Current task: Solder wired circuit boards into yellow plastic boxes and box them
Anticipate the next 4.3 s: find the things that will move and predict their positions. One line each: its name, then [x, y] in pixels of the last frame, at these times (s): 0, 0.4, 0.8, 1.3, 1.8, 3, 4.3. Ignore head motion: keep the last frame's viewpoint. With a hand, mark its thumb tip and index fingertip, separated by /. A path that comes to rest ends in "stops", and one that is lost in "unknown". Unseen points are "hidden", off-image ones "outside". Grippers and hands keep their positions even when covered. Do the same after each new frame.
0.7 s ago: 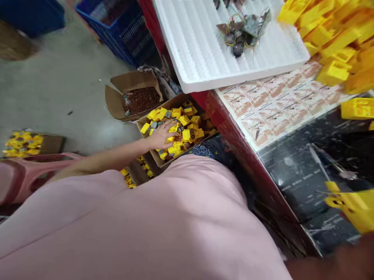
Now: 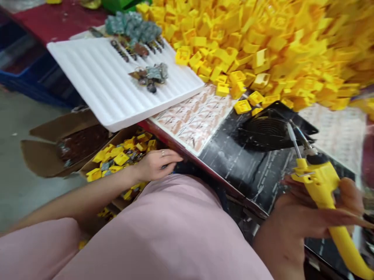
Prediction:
yellow soldering gun: [320, 185] [366, 216] [343, 207] [336, 203] hidden [232, 124] [251, 141]
yellow plastic box: hidden hidden hidden hidden [201, 136] [194, 138] [200, 135]
yellow plastic box: hidden hidden hidden hidden [215, 129] [212, 136] [223, 147]
yellow plastic box: [243, 107] [243, 107] [243, 107] [236, 109] [229, 135] hidden [237, 157]
left hand: [172, 162]/[181, 162] [256, 98]/[261, 99] [267, 120]/[273, 121] [220, 120]/[229, 121] [206, 142]/[213, 128] [192, 145]/[204, 128] [161, 19]/[162, 19]
right hand: [318, 253]/[347, 212] [348, 232]/outside [334, 219]/[365, 215] [312, 209]/[356, 204] unknown

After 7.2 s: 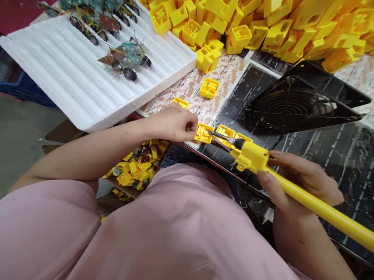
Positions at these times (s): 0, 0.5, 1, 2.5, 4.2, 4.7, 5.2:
yellow soldering gun: [261, 159] [234, 157] [231, 157] [246, 156] hidden [249, 152] [239, 152]
left hand: [189, 133]/[189, 136] [189, 134]/[189, 136] [191, 134]/[189, 135] [190, 133]/[191, 135] [195, 130]/[187, 133] [195, 120]/[196, 122] [198, 122]/[195, 125]

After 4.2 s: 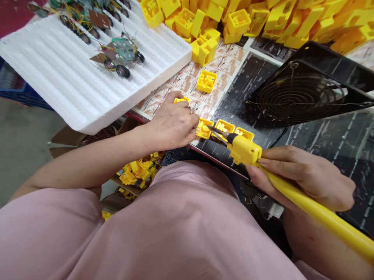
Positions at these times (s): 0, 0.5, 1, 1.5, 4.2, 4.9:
yellow soldering gun: hidden [250, 147] [239, 147] [244, 145] [269, 127] [262, 121]
yellow plastic box: [204, 129] [202, 128] [204, 129] [204, 129] [195, 131] [195, 131]
yellow plastic box: [182, 101] [182, 101] [182, 101] [182, 101] [182, 101] [187, 94]
wired circuit board with speaker: hidden hidden hidden hidden outside [150, 61]
left hand: [193, 126]/[186, 130] [193, 115]/[195, 118] [197, 117]/[194, 121] [196, 117]/[193, 120] outside [180, 95]/[181, 96]

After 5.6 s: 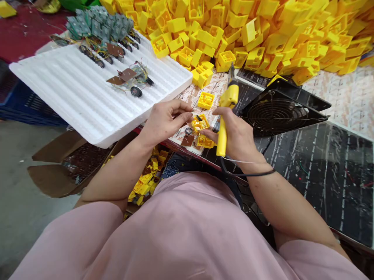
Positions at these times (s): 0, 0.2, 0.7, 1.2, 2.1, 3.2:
yellow soldering gun: [228, 99] [208, 93] [233, 100] [227, 110] hidden [237, 144]
yellow plastic box: [200, 124] [196, 121] [211, 126] [209, 130] [206, 132] [205, 134]
left hand: [191, 114]/[193, 111] [183, 116]/[186, 117] [195, 122]/[197, 122] [203, 119]/[204, 119] [196, 124]/[197, 126] [197, 125]/[195, 125]
right hand: [202, 128]/[211, 115] [191, 121]/[196, 109] [216, 134]/[218, 117] [215, 132]/[211, 121] unknown

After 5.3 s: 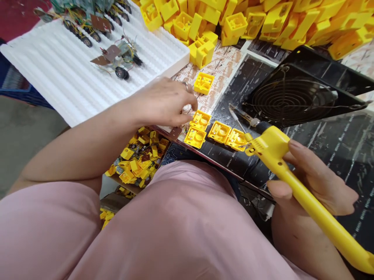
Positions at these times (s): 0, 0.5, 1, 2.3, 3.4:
yellow soldering gun: hidden hidden [262, 136] [307, 161] [235, 151]
yellow plastic box: [195, 138] [150, 166] hidden hidden hidden
yellow plastic box: [200, 121] [161, 145] hidden hidden hidden
yellow plastic box: [219, 132] [219, 132] [219, 132] [219, 132] [210, 131]
wired circuit board with speaker: [102, 60] [102, 60] [98, 58] [190, 124] hidden
left hand: [189, 117]/[190, 114] [149, 168]/[167, 150] [95, 67]/[108, 68] [196, 122]/[197, 124] [202, 118]/[200, 119]

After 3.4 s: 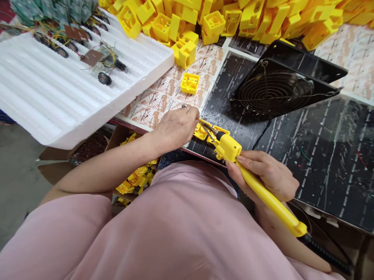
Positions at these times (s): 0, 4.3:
yellow soldering gun: [228, 148] [253, 150]
left hand: [193, 118]/[191, 119] [187, 131]/[187, 130]
right hand: [226, 159]/[235, 162] [246, 175]/[271, 147]

